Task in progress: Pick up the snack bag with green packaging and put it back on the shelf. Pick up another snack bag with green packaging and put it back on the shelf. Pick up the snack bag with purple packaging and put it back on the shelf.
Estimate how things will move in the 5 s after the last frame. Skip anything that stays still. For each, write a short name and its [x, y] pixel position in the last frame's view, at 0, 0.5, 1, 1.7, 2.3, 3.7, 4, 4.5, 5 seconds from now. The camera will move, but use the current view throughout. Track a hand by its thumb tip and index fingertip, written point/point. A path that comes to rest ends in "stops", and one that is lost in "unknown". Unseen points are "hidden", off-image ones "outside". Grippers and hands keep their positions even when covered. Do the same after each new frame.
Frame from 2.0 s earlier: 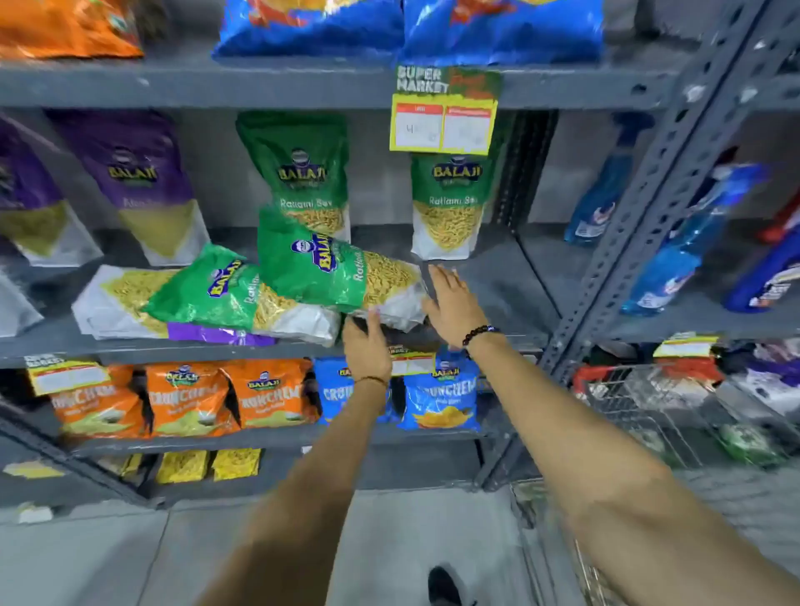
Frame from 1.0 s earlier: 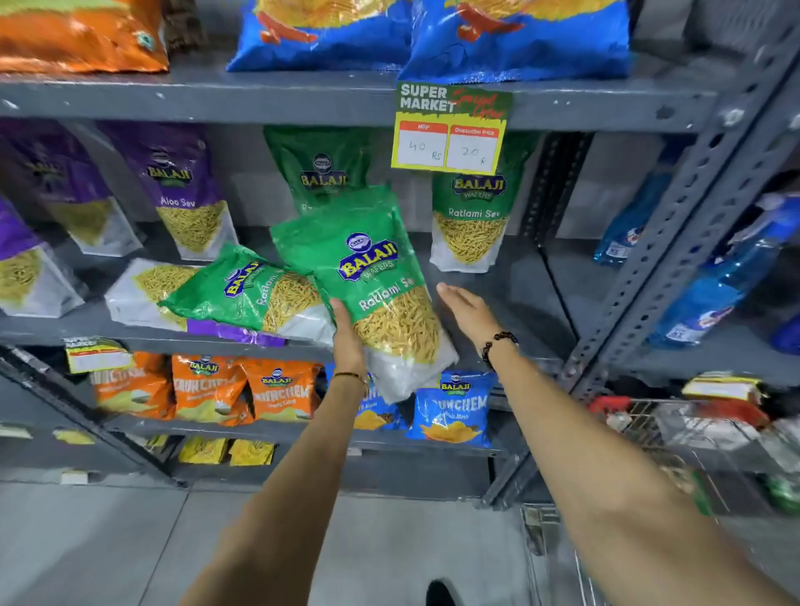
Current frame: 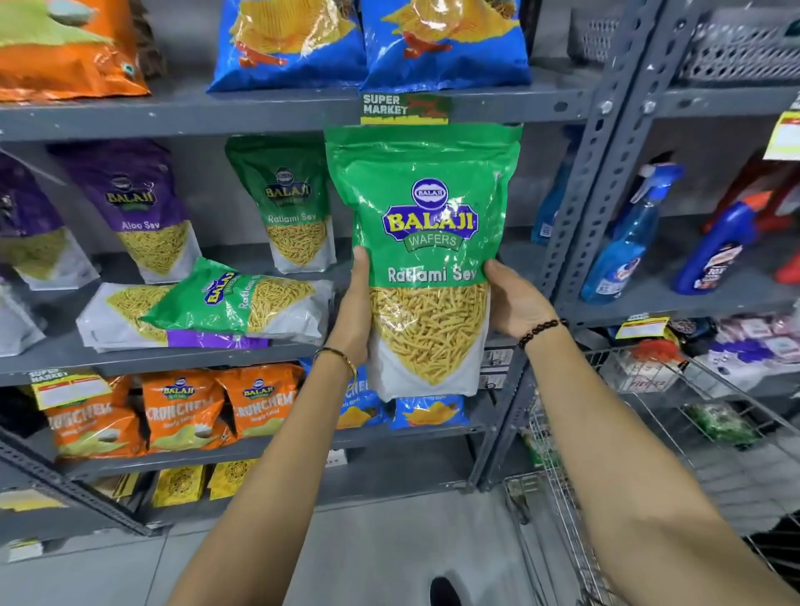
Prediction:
green Balaji Ratlami Sev bag: [425, 259] [442, 248] [442, 245] [455, 249] stops
green Balaji Ratlami Sev bag: [240, 304] [240, 304] [240, 304] [236, 301] [254, 296] [283, 240] [302, 239] stops
purple Balaji Aloo Sev bag: [138, 320] [138, 320] [138, 320] [138, 320] [138, 320] [138, 320] [138, 320] [159, 304] [119, 314]
left hand: [364, 245]/[395, 252] [405, 241]/[411, 239] [394, 244]/[392, 245] [234, 305]/[262, 329] [213, 304]/[250, 321] [239, 230]/[262, 238] [263, 239]/[277, 244] [182, 258]/[178, 268] [148, 305]/[146, 307]
right hand: [482, 266]/[459, 259] [480, 243]/[474, 233] [476, 242]/[481, 239] [306, 272]/[318, 265] [274, 276]/[287, 288] [331, 257]/[329, 256] [345, 248]/[353, 248] [353, 294]/[357, 301] [210, 334]/[197, 338]

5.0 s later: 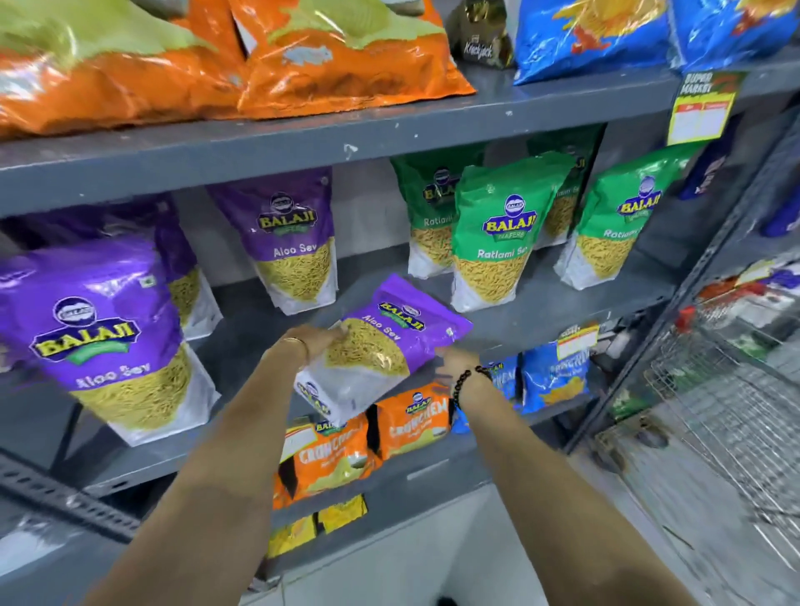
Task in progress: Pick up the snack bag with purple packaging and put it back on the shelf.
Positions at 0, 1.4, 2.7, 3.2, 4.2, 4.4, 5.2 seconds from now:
purple Balaji Aloo Sev bag: [379, 346] [338, 308] [307, 296] stops
left hand: [347, 334]/[325, 338] [318, 363]/[330, 337] [305, 373]/[287, 363] [304, 376]/[284, 361] [147, 450]/[99, 431] [152, 444]/[95, 425] [136, 436]/[128, 422]
right hand: [436, 350]/[438, 356] [408, 291]/[384, 276] [345, 363]/[349, 329] [346, 364]/[349, 333] [218, 427]/[249, 386] [181, 432]/[222, 378] [177, 423]/[201, 387]

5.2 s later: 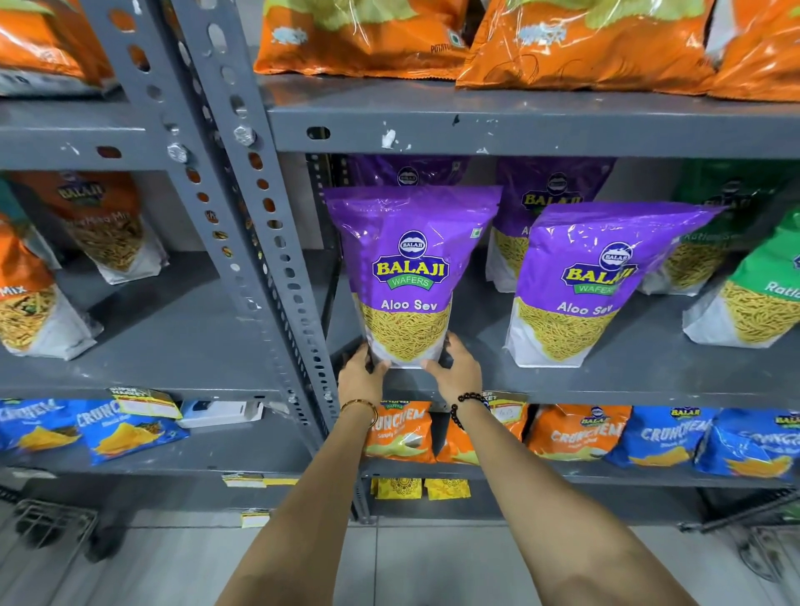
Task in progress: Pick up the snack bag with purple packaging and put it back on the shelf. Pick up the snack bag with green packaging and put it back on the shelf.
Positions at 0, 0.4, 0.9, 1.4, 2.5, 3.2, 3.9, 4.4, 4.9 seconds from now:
green Balaji Ratlami Sev bag: [758, 290] [758, 290] [758, 290] [758, 290] [774, 270] [790, 287] [799, 287] outside outside
left hand: [387, 361]/[375, 346] [387, 361]/[375, 349] [388, 362]/[377, 348] [424, 379]/[412, 369] [743, 331]/[688, 315] [743, 351]/[698, 344] [735, 356]/[697, 343] [734, 359]/[696, 343] [754, 379]/[708, 361]
right hand: [421, 361]/[437, 336] [423, 360]/[439, 334] [425, 359]/[442, 334] [491, 383]/[511, 351] [764, 338]/[759, 314] [778, 358]/[770, 343] [776, 358]/[767, 346] [776, 361]/[769, 348] outside

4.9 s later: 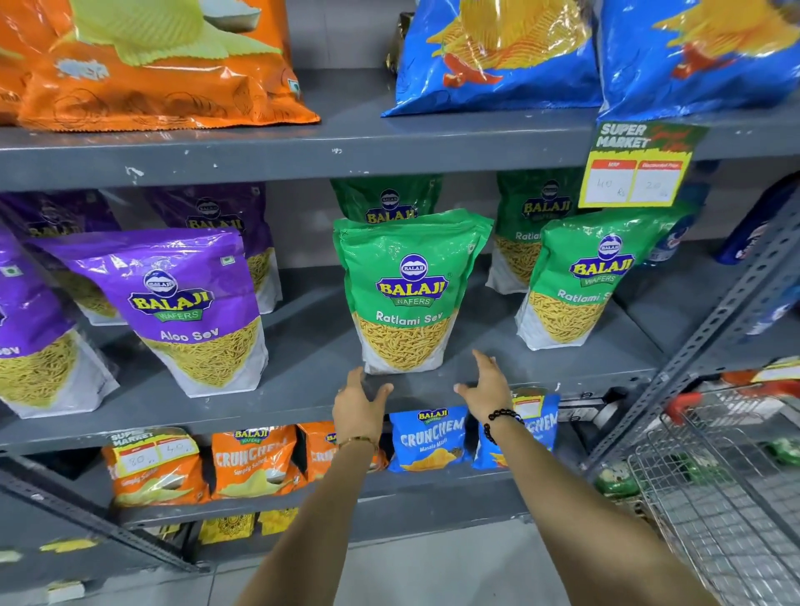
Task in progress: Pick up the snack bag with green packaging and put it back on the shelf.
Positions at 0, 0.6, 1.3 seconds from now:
green Balaji Ratlami Sev bag: [588, 279] [588, 279] [561, 283]
left hand: [389, 384]/[364, 370] [532, 353]/[498, 337] [543, 347]/[520, 329]
right hand: [456, 386]/[475, 349] [581, 350]/[613, 330] [573, 348]/[582, 317]

